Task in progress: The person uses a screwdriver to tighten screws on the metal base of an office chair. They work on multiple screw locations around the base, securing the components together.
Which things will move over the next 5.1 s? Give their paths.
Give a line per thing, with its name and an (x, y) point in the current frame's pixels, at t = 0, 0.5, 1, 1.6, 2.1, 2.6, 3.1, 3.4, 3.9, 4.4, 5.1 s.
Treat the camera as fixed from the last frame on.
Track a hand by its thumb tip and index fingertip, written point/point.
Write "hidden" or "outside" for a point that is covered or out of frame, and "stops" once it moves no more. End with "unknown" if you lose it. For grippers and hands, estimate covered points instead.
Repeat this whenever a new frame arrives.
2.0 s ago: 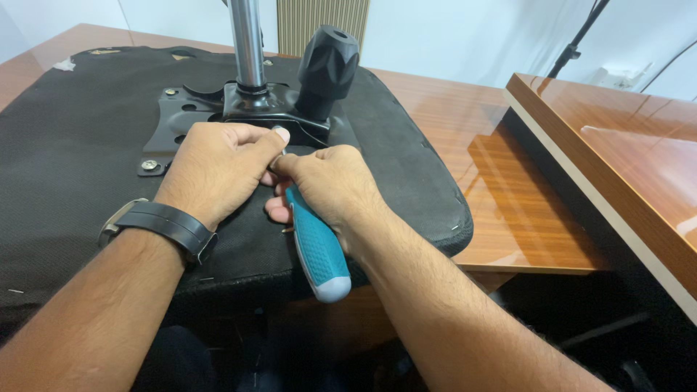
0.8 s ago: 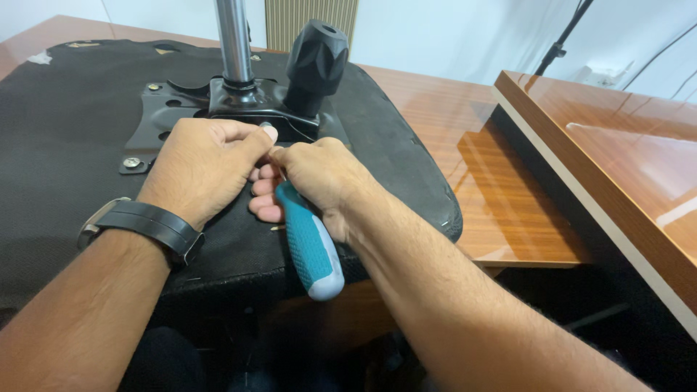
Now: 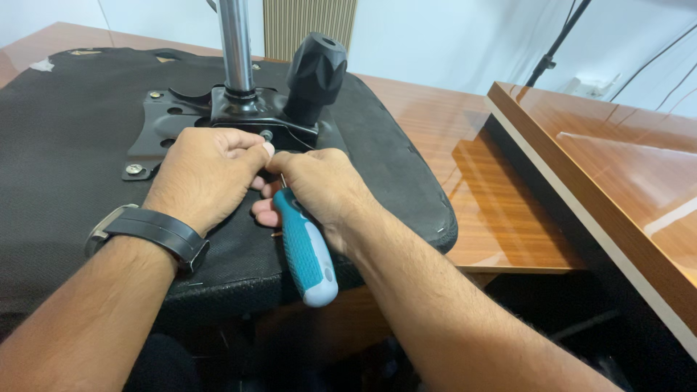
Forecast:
teal and grey screwdriver: (300, 231) (299, 232) (297, 232) (286, 233) (286, 233) (285, 233) (283, 233) (283, 233) (284, 234) (282, 232) (303, 226)

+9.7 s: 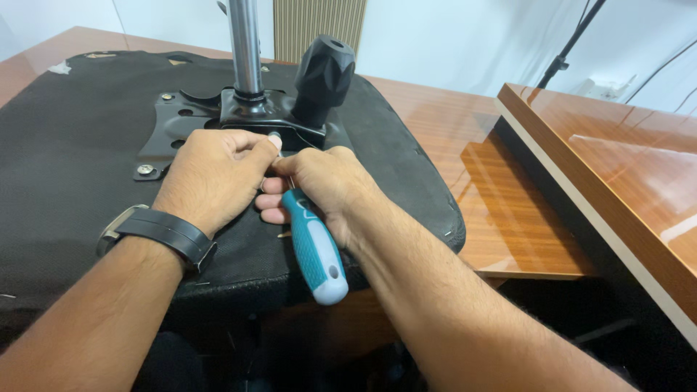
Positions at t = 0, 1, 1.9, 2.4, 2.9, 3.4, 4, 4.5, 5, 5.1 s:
teal and grey screwdriver: (308, 231) (305, 225) (291, 228) (307, 225) (302, 229) (302, 230) (299, 230) (298, 231) (305, 228) (306, 229)
left hand: (277, 141)/(277, 148) (277, 140)/(278, 143) (274, 140)/(276, 149) (273, 142)/(275, 152) (268, 122)/(270, 167) (272, 120)/(274, 172) (274, 126)/(276, 159) (276, 133)/(276, 160) (276, 133)/(277, 165) (277, 134)/(277, 167)

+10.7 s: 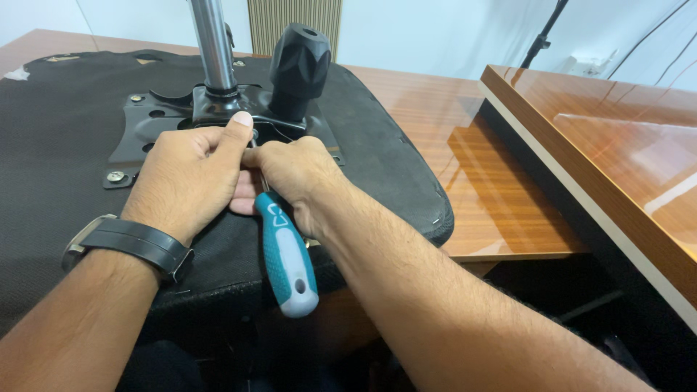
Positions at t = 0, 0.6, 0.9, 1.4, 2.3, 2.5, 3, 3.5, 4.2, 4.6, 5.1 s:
teal and grey screwdriver: (280, 236) (285, 233) (283, 234) (283, 236) (281, 235) (286, 237) (283, 239) (283, 239) (288, 242) (278, 244) (260, 228)
left hand: (244, 120)/(251, 156) (247, 126)/(252, 169) (242, 117)/(251, 147) (246, 121)/(253, 166) (246, 113)/(256, 164) (246, 111)/(258, 158) (247, 114)/(258, 170) (248, 108)/(262, 163) (248, 132)/(261, 162) (234, 153)/(243, 141) (255, 147)/(252, 169)
right hand: (249, 152)/(240, 171) (260, 148)/(241, 168) (249, 153)/(242, 169) (264, 154)/(246, 169) (262, 140)/(242, 162) (263, 144)/(243, 163) (258, 147)/(244, 164) (258, 145)/(249, 164) (254, 146)/(240, 161) (247, 155)/(237, 173) (256, 140)/(239, 153)

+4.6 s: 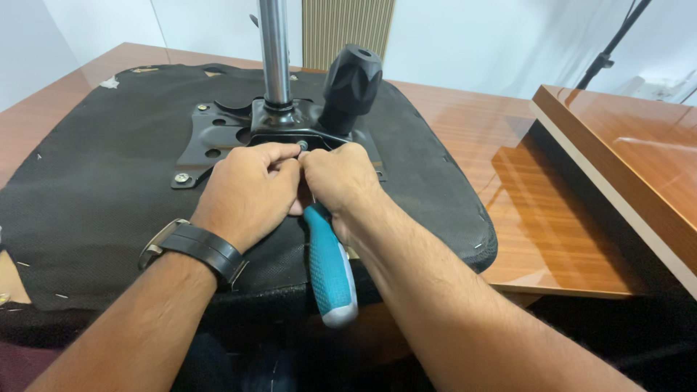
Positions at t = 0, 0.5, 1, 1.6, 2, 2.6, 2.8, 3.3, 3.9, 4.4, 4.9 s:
teal and grey screwdriver: (325, 247) (308, 231) (305, 231) (341, 198) (297, 211) (246, 136) (225, 141) (228, 161) (246, 130) (257, 145) (262, 136)
left hand: (295, 160)/(301, 150) (312, 156)/(306, 175) (302, 147)/(294, 156) (282, 152)/(284, 158) (184, 153)/(192, 120) (227, 159)/(226, 147) (223, 166)/(222, 161) (229, 174)/(227, 144) (214, 154)/(236, 135) (215, 159)/(238, 127) (224, 159)/(236, 138)
right hand: (305, 163)/(294, 179) (312, 149)/(296, 161) (322, 183)/(291, 218) (352, 198)/(355, 228) (281, 227)/(309, 194) (216, 156)/(241, 100) (206, 169)/(212, 114) (201, 174)/(200, 121) (205, 150)/(235, 143) (209, 154)/(239, 149) (224, 158)/(248, 165)

